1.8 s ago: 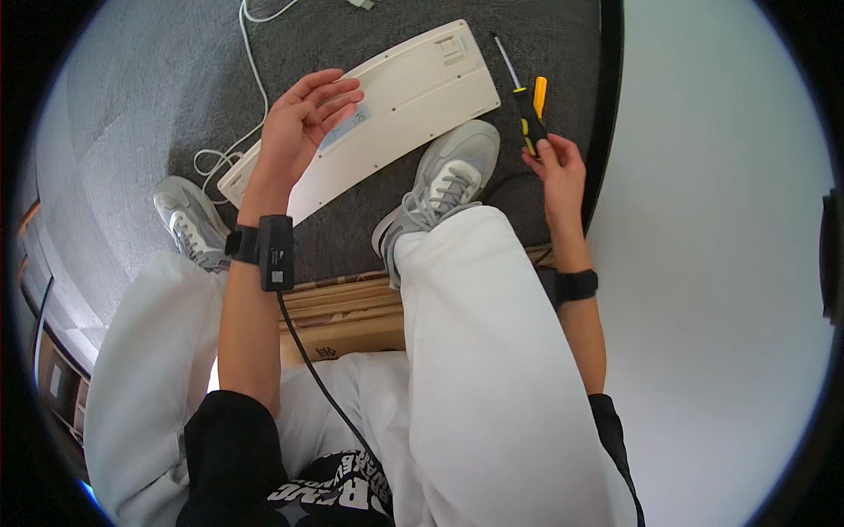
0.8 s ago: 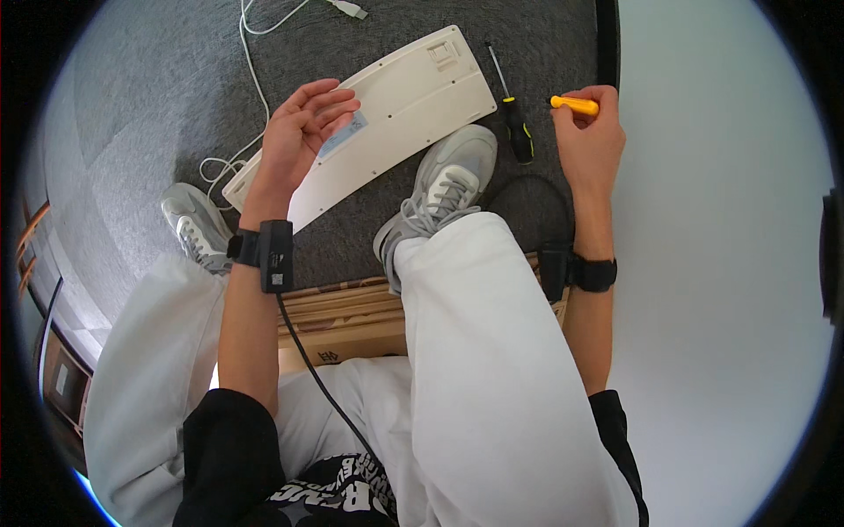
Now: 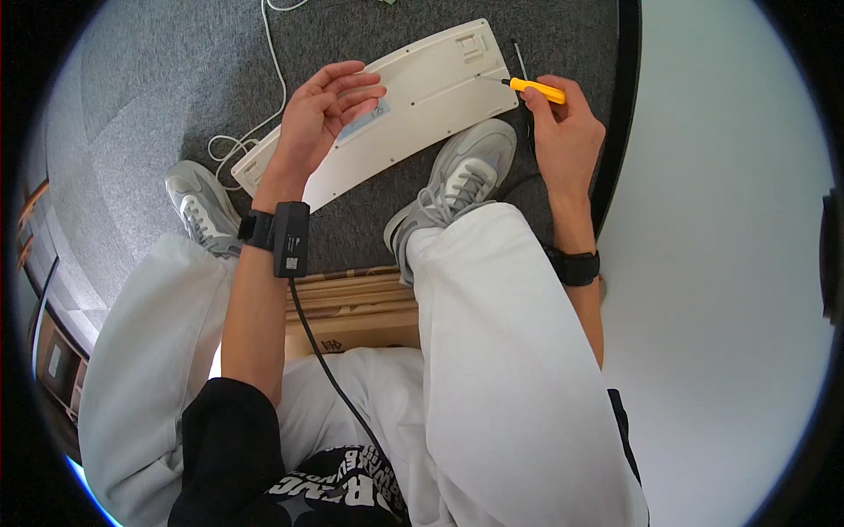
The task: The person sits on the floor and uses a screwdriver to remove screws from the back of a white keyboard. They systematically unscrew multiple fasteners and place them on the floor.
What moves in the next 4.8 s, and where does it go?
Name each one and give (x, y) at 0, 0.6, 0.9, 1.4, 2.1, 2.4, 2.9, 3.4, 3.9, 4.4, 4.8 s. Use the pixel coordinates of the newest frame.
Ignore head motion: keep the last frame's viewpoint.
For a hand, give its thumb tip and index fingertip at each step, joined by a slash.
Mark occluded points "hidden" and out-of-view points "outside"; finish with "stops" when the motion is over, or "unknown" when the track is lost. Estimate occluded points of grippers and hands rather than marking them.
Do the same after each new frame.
yellow-handled screwdriver: (525, 87) (511, 92) (513, 96) (491, 74) (495, 74) (489, 81) (520, 81) (517, 82) (515, 86) (519, 87) (544, 90)
left hand: (340, 103)/(358, 67) (338, 102)/(359, 67) (340, 102)/(359, 66) (343, 100)/(362, 66) (348, 97)/(366, 65) (350, 97)/(368, 65) (339, 85)/(362, 67) (316, 57)/(323, 58) (325, 68)/(320, 17) (325, 58)/(327, 30) (427, 83)/(399, 49)
right hand: (529, 91)/(539, 81) (512, 89)/(530, 98) (501, 90)/(519, 106) (497, 68)/(513, 76) (503, 80)/(499, 67) (511, 99)/(491, 86) (524, 78)/(534, 86) (522, 78)/(536, 89) (518, 88)/(532, 92) (518, 88)/(526, 85) (543, 92)/(540, 83)

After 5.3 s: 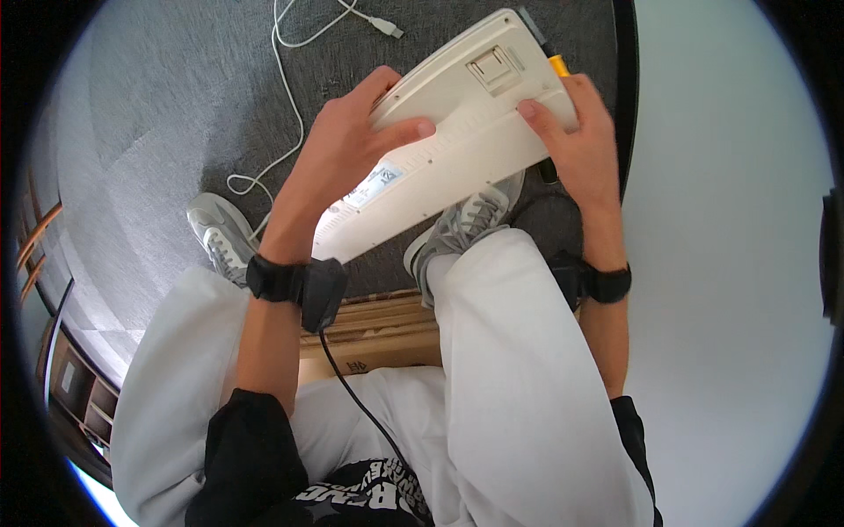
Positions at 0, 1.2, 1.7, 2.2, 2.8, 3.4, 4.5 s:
white keyboard: (435, 148) (421, 78) (437, 85) (425, 57) (384, 230) (414, 315) (408, 299)
yellow-handled screwdriver: (557, 63) (634, 113) (655, 94) (673, 75) (562, 295) (513, 384) (521, 361)
left hand: (430, 122)/(403, 103) (366, 70)/(348, 67) (388, 83)/(353, 78) (427, 113)/(384, 32) (384, 269)/(352, 166) (401, 350)/(382, 281) (414, 359)/(393, 284)
right hand: (518, 107)/(536, 80) (648, 140)/(649, 97) (676, 111)/(661, 70) (681, 98)/(669, 94) (582, 324)/(589, 327) (530, 385)/(486, 389) (514, 376)/(510, 343)

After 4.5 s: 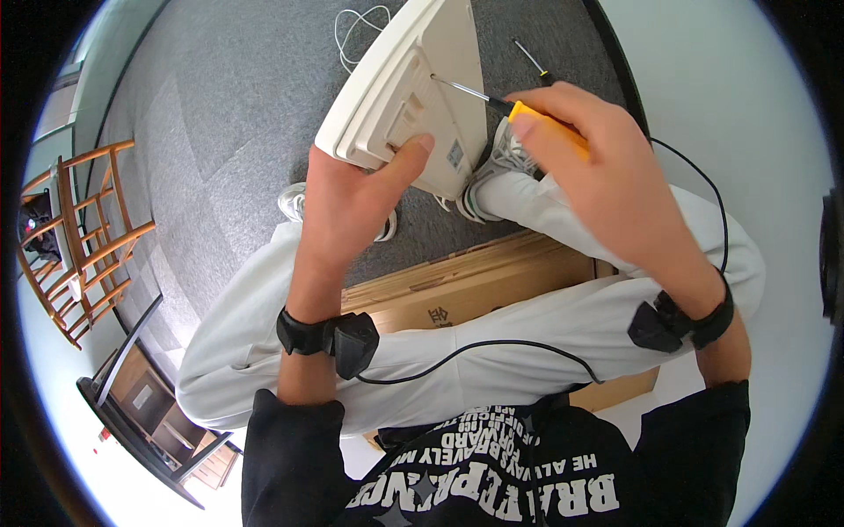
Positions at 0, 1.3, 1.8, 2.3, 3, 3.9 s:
white keyboard: (419, 95) (430, 98) (439, 104) (436, 103) (416, 103) (417, 103)
yellow-handled screwdriver: (525, 113) (523, 116) (552, 120) (554, 139) (547, 125) (540, 119)
left hand: (432, 141)/(410, 94) (425, 155)/(416, 113) (430, 159)/(418, 106) (437, 152)/(419, 99) (402, 153)/(394, 106) (407, 157)/(396, 108)
right hand: (520, 120)/(511, 106) (544, 130)/(536, 103) (564, 119)/(529, 94) (545, 115)/(523, 171) (533, 134)/(518, 97) (544, 124)/(531, 86)

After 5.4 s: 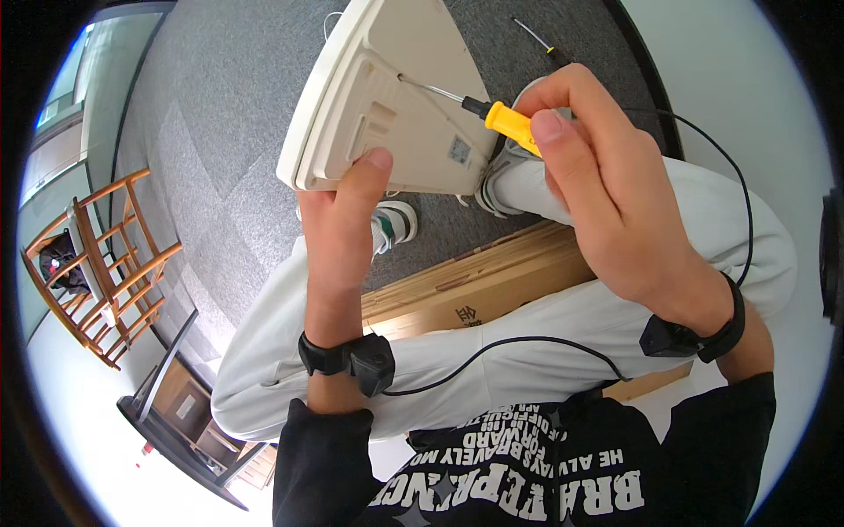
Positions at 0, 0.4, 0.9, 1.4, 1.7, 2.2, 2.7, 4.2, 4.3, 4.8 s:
white keyboard: (393, 105) (398, 103) (406, 105) (354, 107) (340, 119) (322, 131) (320, 129) (323, 118) (323, 118) (341, 118)
yellow-handled screwdriver: (504, 120) (524, 115) (535, 127) (536, 120) (488, 129) (347, 116) (340, 113) (344, 108) (335, 110) (352, 93)
left hand: (373, 157)/(362, 108) (385, 164)/(371, 108) (404, 158)/(388, 108) (296, 143)/(297, 105) (267, 142)/(281, 108) (253, 153)/(275, 120) (249, 154)/(274, 120) (289, 149)/(289, 116) (294, 151)/(293, 117) (291, 155)/(298, 117)
right hand: (538, 140)/(530, 131) (537, 110)/(527, 102) (537, 134)/(536, 126) (549, 146)/(532, 114) (538, 142)/(501, 117) (371, 115)/(368, 111) (362, 118)/(359, 109) (366, 123)/(387, 123) (356, 126)/(372, 120) (382, 105)/(358, 80)

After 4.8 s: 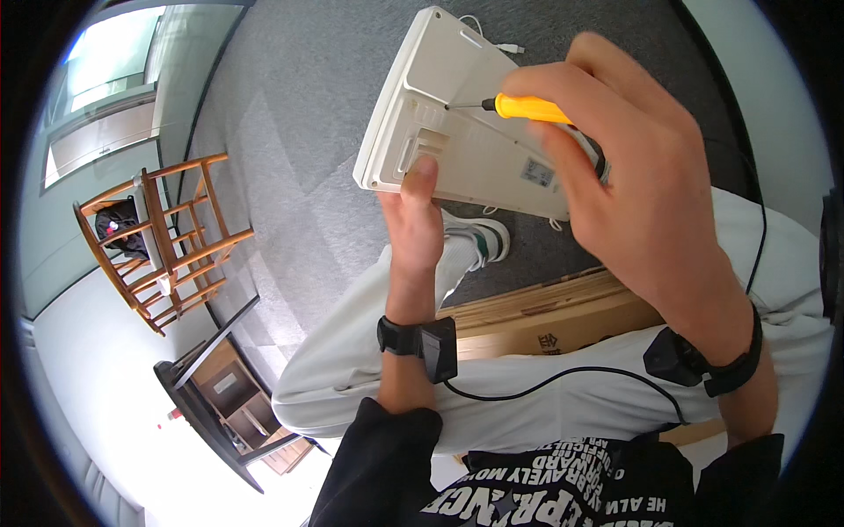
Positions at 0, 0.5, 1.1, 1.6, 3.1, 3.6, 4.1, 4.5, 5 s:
white keyboard: (464, 129) (473, 126) (488, 125) (484, 122) (494, 124) (513, 118) (505, 117) (490, 121) (481, 123)
yellow-handled screwdriver: (514, 107) (536, 139) (562, 130) (566, 137) (595, 150) (617, 145) (620, 106) (587, 122) (584, 120)
left hand: (412, 159)/(414, 122) (421, 158)/(416, 120) (472, 172)/(453, 125) (472, 172)/(459, 128) (451, 177)/(443, 117) (471, 177)/(451, 106) (457, 189)/(424, 95) (453, 175)/(437, 119) (438, 165)/(425, 121)
right hand: (542, 125)/(524, 95) (551, 133)/(534, 151) (574, 119)/(572, 138) (570, 152)/(571, 126) (654, 162)/(607, 140) (665, 145)/(635, 151) (657, 115)/(628, 105) (634, 136)/(658, 182) (615, 148)/(635, 142)

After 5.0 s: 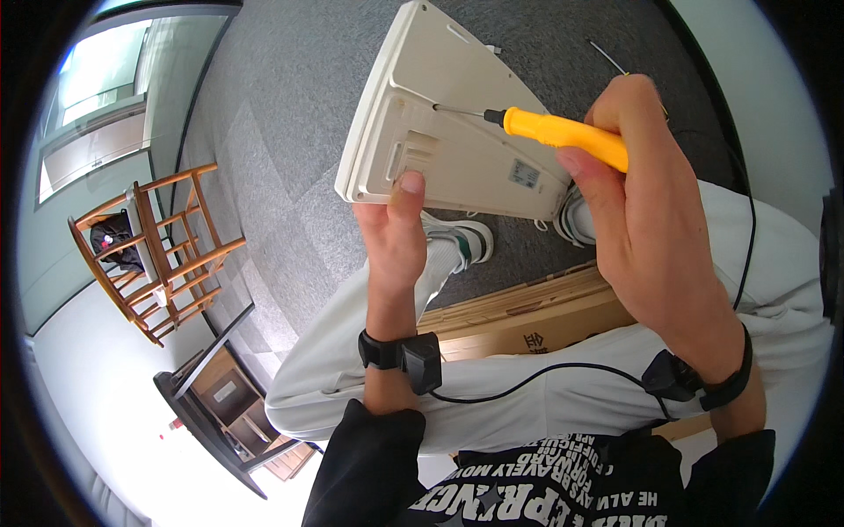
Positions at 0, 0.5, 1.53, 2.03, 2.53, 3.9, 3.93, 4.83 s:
white keyboard: (448, 129) (451, 126) (465, 133) (533, 146) (565, 172) (533, 142) stops
yellow-handled screwdriver: (530, 125) (535, 122) hidden hidden hidden (647, 44) stops
black-handled screwdriver: (613, 63) (613, 63) (613, 63) (613, 63) (613, 63) (639, 79) (639, 74) (590, 101)
left hand: (403, 175)/(394, 131) (405, 173)/(397, 131) (359, 52)/(396, 44) (487, 33)/(511, 35) (595, 82)/(588, 88) (528, 85)/(527, 62) (522, 89)/(522, 66) (516, 124)/(515, 92)
right hand: (573, 149)/(592, 142) (568, 143)/(573, 131) unknown

